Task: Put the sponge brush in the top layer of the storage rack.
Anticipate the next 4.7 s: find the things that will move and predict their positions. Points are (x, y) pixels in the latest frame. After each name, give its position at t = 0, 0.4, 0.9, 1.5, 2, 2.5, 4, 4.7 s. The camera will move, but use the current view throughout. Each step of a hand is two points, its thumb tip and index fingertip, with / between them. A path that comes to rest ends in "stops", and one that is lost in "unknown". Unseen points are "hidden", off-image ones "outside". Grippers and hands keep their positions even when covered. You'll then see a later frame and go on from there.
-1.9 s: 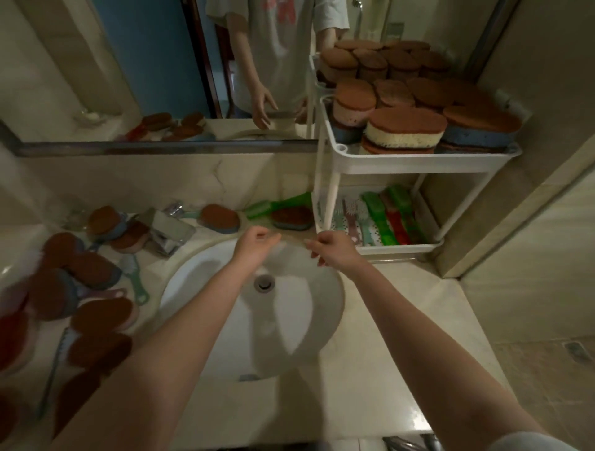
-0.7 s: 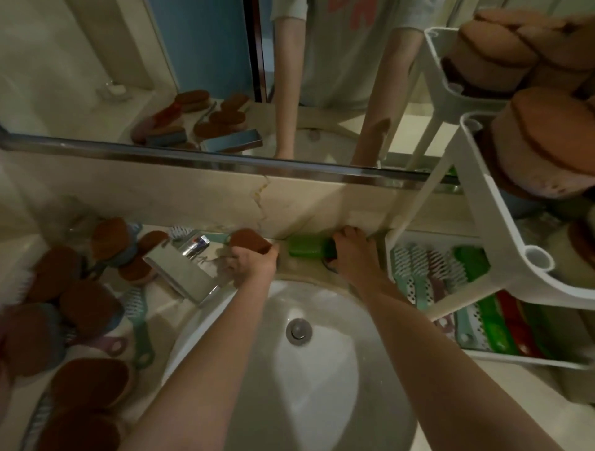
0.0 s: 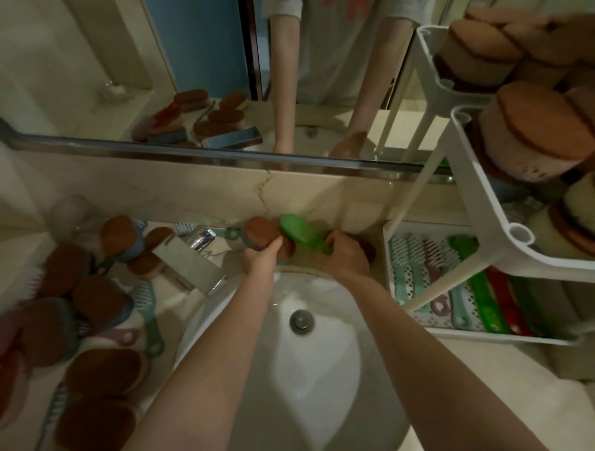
blue sponge with brown top: (266, 237) (268, 242) (214, 257) (445, 350) (465, 315) (461, 308) outside outside
bright green handled brush: (307, 234) (315, 280) (265, 312) (429, 379) (504, 305) (500, 272) (496, 278) (496, 278)
left hand: (283, 238)/(266, 244) (282, 252)/(277, 242) (231, 268)/(217, 258) (456, 390)/(452, 354) (491, 343)/(467, 309) (485, 328)/(466, 307) outside outside
right hand: (314, 251)/(327, 245) (299, 291)/(312, 272) (292, 337)/(291, 344) (443, 394)/(438, 393) (531, 360)/(532, 367) (543, 322)/(536, 325) outside outside

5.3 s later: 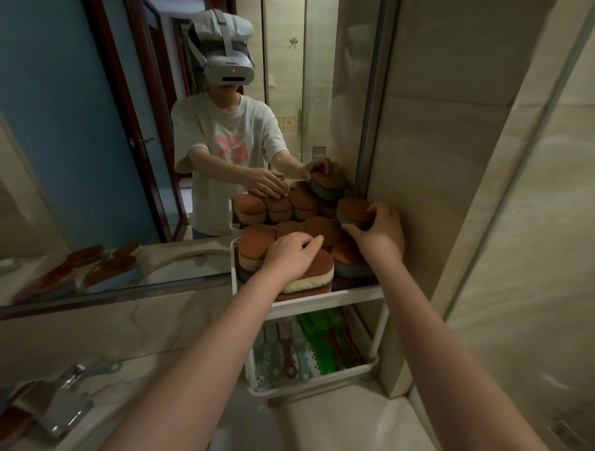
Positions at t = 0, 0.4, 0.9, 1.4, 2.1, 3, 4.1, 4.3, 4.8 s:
blue sponge with brown top: (225, 348) (225, 348) (225, 348) (225, 348) (218, 349) (38, 430) outside outside outside
left hand: (320, 231)/(318, 243) (319, 229)/(317, 236) (199, 253)/(206, 252) (77, 339)/(84, 340) (151, 353)/(154, 352) (14, 425)/(18, 415) outside outside outside
right hand: (345, 223)/(367, 212) (344, 231)/(365, 215) (241, 264)/(251, 253) (157, 337)/(166, 319) (215, 360)/(217, 335) outside/(48, 421) outside outside outside

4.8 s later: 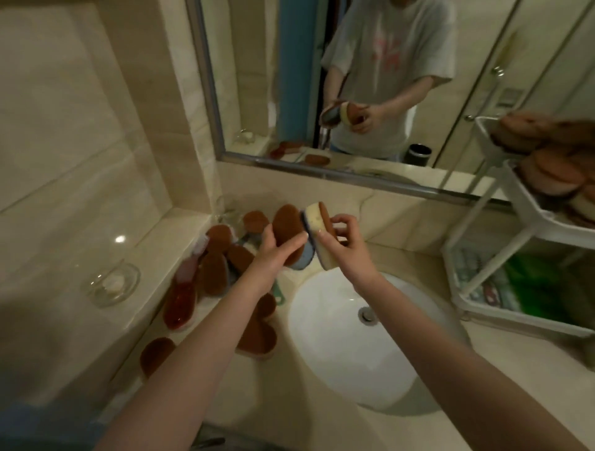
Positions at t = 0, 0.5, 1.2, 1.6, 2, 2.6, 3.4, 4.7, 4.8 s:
blue sponge with brown top: (292, 236) (417, 171) (588, 137) (583, 142) outside stops
yellow sponge with brown top: (322, 234) (487, 165) outside outside outside outside outside stops
pink sponge with brown top: (258, 338) (258, 338) (258, 338) (258, 338) (258, 338) (258, 338) (258, 338) (238, 333) (239, 333)
left hand: (305, 231)/(285, 219) (438, 167)/(412, 144) outside/(578, 121) outside/(571, 129) outside/(593, 138) outside/(581, 142) (395, 174)/(395, 176) (192, 350)/(151, 336) (191, 351)/(150, 335)
right hand: (318, 231)/(328, 222) (481, 182)/(483, 153) outside outside outside outside (427, 190)/(429, 173) (237, 345)/(236, 317) (236, 344)/(236, 316)

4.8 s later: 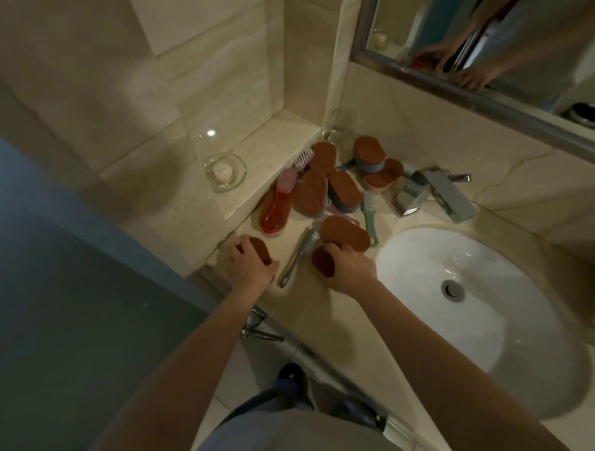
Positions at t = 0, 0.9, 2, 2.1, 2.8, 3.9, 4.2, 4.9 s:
pink sponge with brown top: (257, 251) (477, 163) outside outside outside outside stops
pink sponge with brown top: (325, 261) (535, 171) outside outside outside outside outside outside
left hand: (277, 262)/(244, 233) (471, 168)/(424, 133) outside outside outside outside outside outside
right hand: (320, 271)/(325, 244) (511, 165)/(516, 164) outside outside outside outside outside outside

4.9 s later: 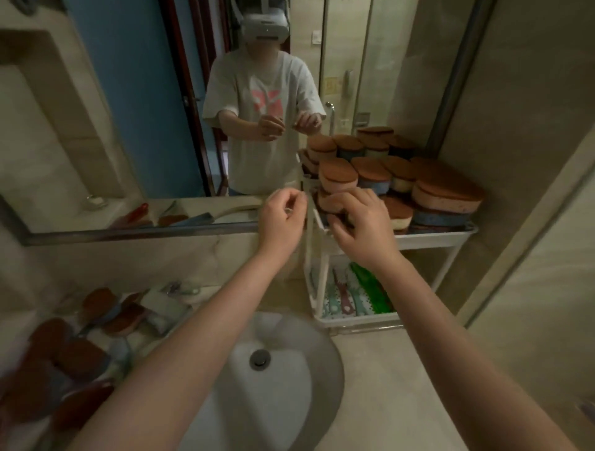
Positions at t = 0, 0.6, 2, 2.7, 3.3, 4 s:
pink sponge with brown top: (82, 406) (82, 406) (94, 357) (111, 306) (246, 207) (388, 185)
blue sponge with brown top: (33, 391) (33, 391) (32, 378) (65, 320) (219, 212) (328, 178)
left hand: (301, 194)/(304, 203) (55, 322)/(62, 320) (60, 377)/(11, 382) (81, 323)/(43, 315) (228, 220)/(213, 196) (328, 184)/(314, 160)
right hand: (332, 217)/(329, 204) (129, 323)/(125, 322) (83, 377)/(104, 343) (111, 315)/(127, 283) (251, 214)/(260, 203) (383, 196)/(385, 167)

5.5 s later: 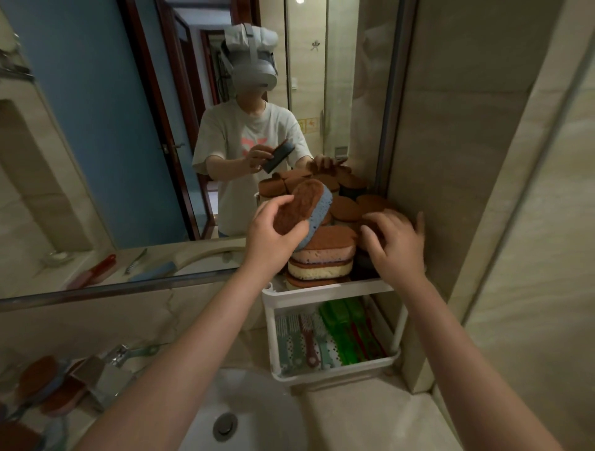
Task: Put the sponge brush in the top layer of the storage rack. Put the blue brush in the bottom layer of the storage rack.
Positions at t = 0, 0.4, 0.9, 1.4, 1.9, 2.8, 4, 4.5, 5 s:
blue sponge with brown top: (304, 213) (358, 209) (388, 182) (378, 197) stops
small blue brush: hidden hidden hidden hidden hidden hidden outside (69, 442) (207, 383)
small pale green brush: outside outside outside outside outside outside outside (125, 397) (266, 368)
left hand: (306, 220)/(296, 196) (352, 207)/(350, 168) (356, 221)/(351, 210) (352, 211)/(347, 206) (272, 244)/(275, 244) outside outside outside (202, 401)/(198, 405)
right hand: (367, 226)/(363, 221) (378, 211)/(373, 192) (377, 190)/(402, 184) (372, 204)/(389, 193) (306, 250)/(310, 247) outside outside (133, 426)/(128, 432) (266, 397)/(263, 400)

